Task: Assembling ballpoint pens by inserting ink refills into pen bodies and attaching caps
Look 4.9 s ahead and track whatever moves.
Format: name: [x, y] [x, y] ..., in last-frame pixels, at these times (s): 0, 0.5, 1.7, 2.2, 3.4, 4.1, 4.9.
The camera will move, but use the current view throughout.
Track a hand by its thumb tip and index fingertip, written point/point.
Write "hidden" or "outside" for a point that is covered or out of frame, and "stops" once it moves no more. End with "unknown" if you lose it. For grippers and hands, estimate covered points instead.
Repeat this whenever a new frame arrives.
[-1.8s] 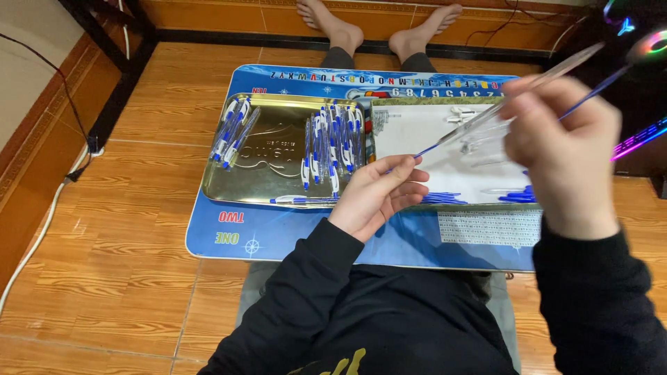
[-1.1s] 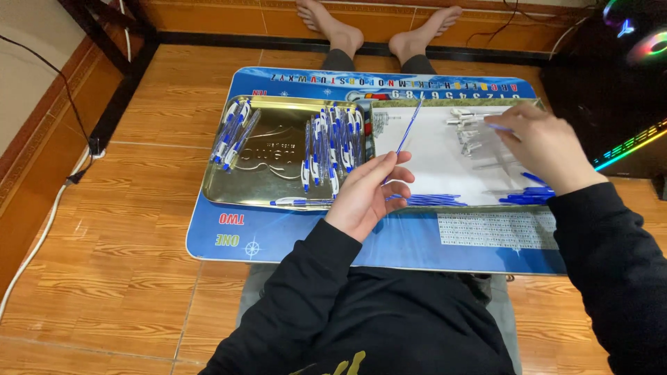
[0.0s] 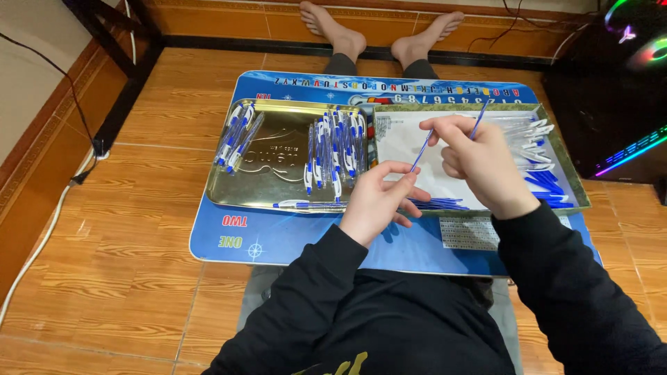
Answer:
blue ink refill: [421, 152] [413, 143] [420, 197] [421, 201] [423, 202] hidden hidden
blue ink refill: [477, 122] [422, 111] [434, 172] [426, 186] [438, 178] [483, 137] [493, 160]
clear pen barrel with white clip: [310, 159] [310, 159] [310, 159] [310, 159] [313, 155] [425, 159] [417, 172]
blue pen push button: hidden hidden hidden hidden hidden [381, 177] [384, 135]
left hand: [413, 176]/[418, 172] [405, 169]/[413, 173] [382, 160]/[395, 161] [376, 160]/[391, 162] [315, 167]/[307, 148] [408, 171]/[422, 148] [414, 155]/[417, 151]
right hand: [437, 123]/[423, 126] [397, 126]/[399, 137] [422, 186]/[421, 180] [413, 201]/[414, 196] [424, 184]/[418, 192] [456, 141]/[443, 135] [495, 136]/[456, 152]

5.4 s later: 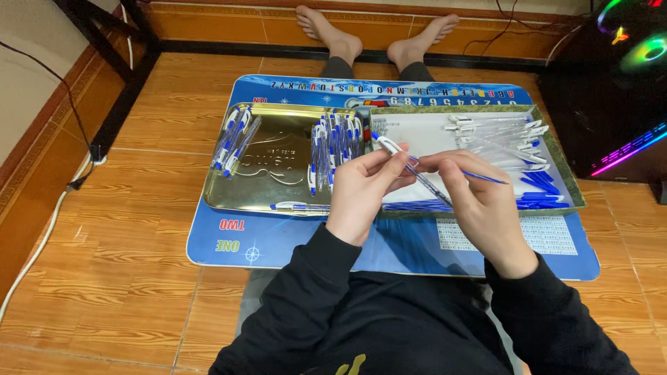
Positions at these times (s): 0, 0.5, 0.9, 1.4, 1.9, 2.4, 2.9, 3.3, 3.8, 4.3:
blue ink refill: [462, 172] [466, 159] [467, 162] [472, 164] [490, 159] [548, 181] [444, 183] [441, 184] [415, 191] [411, 190]
clear pen barrel with white clip: [413, 170] [416, 170] [413, 172] [413, 175] [422, 175] [412, 164] [407, 160] [409, 162] [402, 156] [403, 157]
blue pen push button: [375, 135] [401, 147] [401, 143] [412, 136] hidden hidden hidden hidden hidden hidden
left hand: [406, 153]/[410, 147] [426, 165]/[420, 151] [422, 167]/[417, 156] [424, 168]/[416, 158] [434, 183]/[425, 179] [417, 168]/[422, 174] [412, 165]/[416, 165] [412, 166]/[418, 167] [408, 162]/[414, 162] [408, 163]/[413, 163]
right hand: [443, 158]/[418, 163] [463, 146]/[430, 158] [458, 148]/[426, 159] [460, 151]/[432, 156] [454, 154]/[437, 155] [525, 183]/[519, 171] [425, 190]/[419, 181] [421, 190]/[416, 182] [396, 206]/[401, 202] [388, 203]/[402, 203]

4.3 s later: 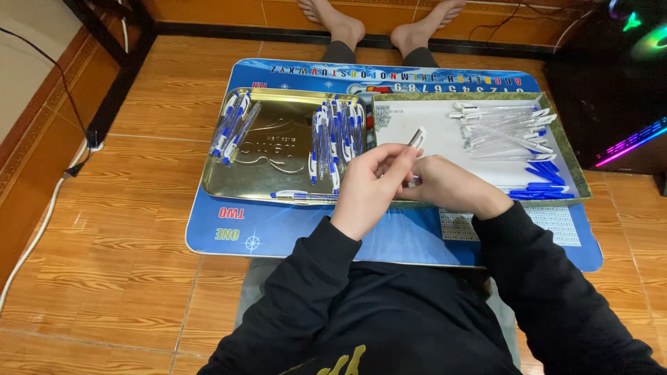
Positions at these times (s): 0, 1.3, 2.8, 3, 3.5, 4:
blue ink refill: [415, 181] [416, 180] [412, 111] [430, 142] [495, 118] [508, 109]
clear pen barrel with white clip: [410, 147] [409, 149] [392, 172] [381, 155] [440, 125] [452, 118]
blue ink refill: hidden hidden hidden hidden [427, 132] [441, 132]
left hand: [414, 153]/[419, 153] [411, 157]/[415, 149] [396, 149]/[397, 115] [369, 135]/[366, 107] [386, 152]/[385, 155] [409, 172]/[416, 164]
right hand: [391, 194]/[405, 194] [392, 191]/[402, 191] [391, 122]/[390, 119] [404, 146]/[386, 154] [446, 121]/[434, 114] [458, 109]/[445, 109]

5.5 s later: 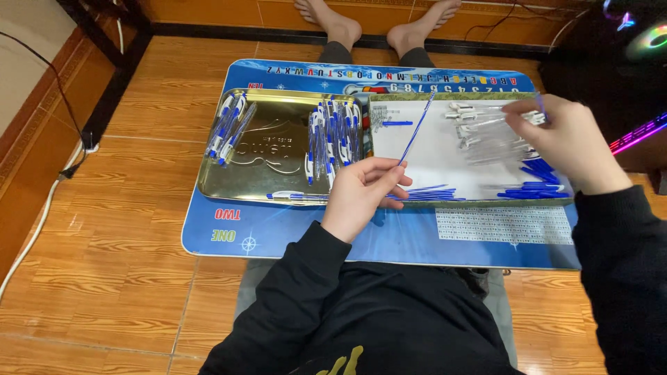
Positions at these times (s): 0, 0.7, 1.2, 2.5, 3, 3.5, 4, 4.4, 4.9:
blue ink refill: [542, 109] [464, 93] [412, 81] [432, 175] [444, 162] [452, 152] [514, 120] [494, 139] [484, 147]
blue ink refill: [414, 135] [424, 137] [382, 127] [414, 188] stops
clear pen barrel with white clip: [311, 151] [311, 151] [311, 151] [311, 151] [311, 146] [302, 128] [420, 152] [404, 135] [413, 166]
blue pen push button: hidden hidden hidden hidden hidden hidden hidden [352, 120] [389, 116]
left hand: [402, 170]/[407, 168] [409, 175]/[410, 170] [391, 162]/[395, 159] [323, 141]/[328, 136] [313, 147]/[314, 139] [309, 137]/[303, 110] [413, 161]/[415, 141] [395, 139]/[401, 130] [405, 148]/[413, 129]
right hand: [508, 117]/[502, 116] [398, 97]/[393, 106] [392, 93]/[384, 106] [418, 192]/[416, 189] [430, 172]/[425, 180] [432, 150]/[426, 170] [477, 122]/[461, 127] [457, 145]/[444, 154] [483, 136]/[454, 152]

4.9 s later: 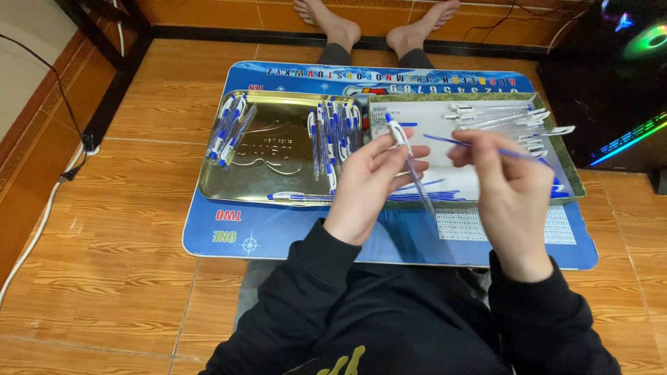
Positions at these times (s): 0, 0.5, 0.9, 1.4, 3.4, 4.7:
blue ink refill: [482, 148] [450, 167] [456, 167] [462, 168] hidden [567, 178]
clear pen barrel with white clip: [412, 167] [399, 152] [403, 154] [414, 157] [381, 141] [379, 169]
blue pen push button: [389, 118] [376, 110] [376, 116] [388, 118] [396, 119] [524, 191]
left hand: [404, 149]/[412, 130] [400, 143]/[398, 122] [402, 146]/[399, 125] [414, 150]/[411, 127] [388, 147]/[385, 134] [376, 145]/[379, 122]
right hand: [480, 136]/[453, 153] [440, 156]/[419, 159] [447, 157]/[424, 155] [446, 152]/[425, 150] unknown

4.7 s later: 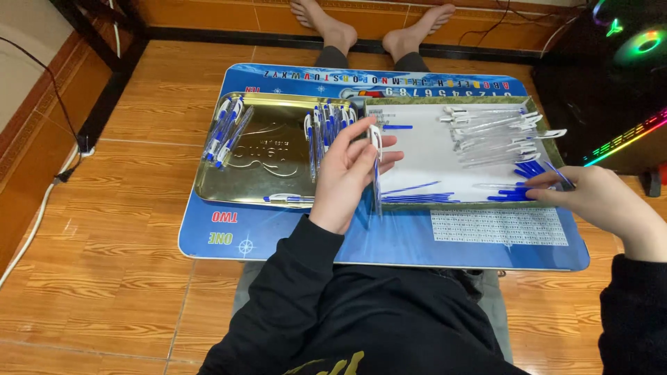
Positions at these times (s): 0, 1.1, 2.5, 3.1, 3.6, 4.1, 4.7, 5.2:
blue ink refill: [561, 177] [643, 112] [480, 72] [401, 97] [404, 94] [420, 85] [408, 175] [413, 180]
clear pen barrel with white clip: [376, 169] [582, 98] hidden hidden hidden hidden hidden hidden
blue ink refill: hidden [437, 141] [394, 122] [360, 116] [364, 114] [398, 90] [406, 194] [407, 196]
left hand: [374, 145]/[376, 122] [383, 162]/[392, 160] [363, 150]/[366, 152] [340, 143]/[342, 150] [340, 143]/[343, 149] [380, 155]/[383, 155] [360, 157]/[373, 154] [348, 153]/[361, 147]
right hand: [528, 194]/[527, 192] [580, 94]/[561, 91] [438, 78]/[428, 75] [375, 105]/[382, 114] [384, 102]/[383, 107] [397, 93]/[381, 88] [402, 193]/[403, 189] [403, 193]/[405, 192]

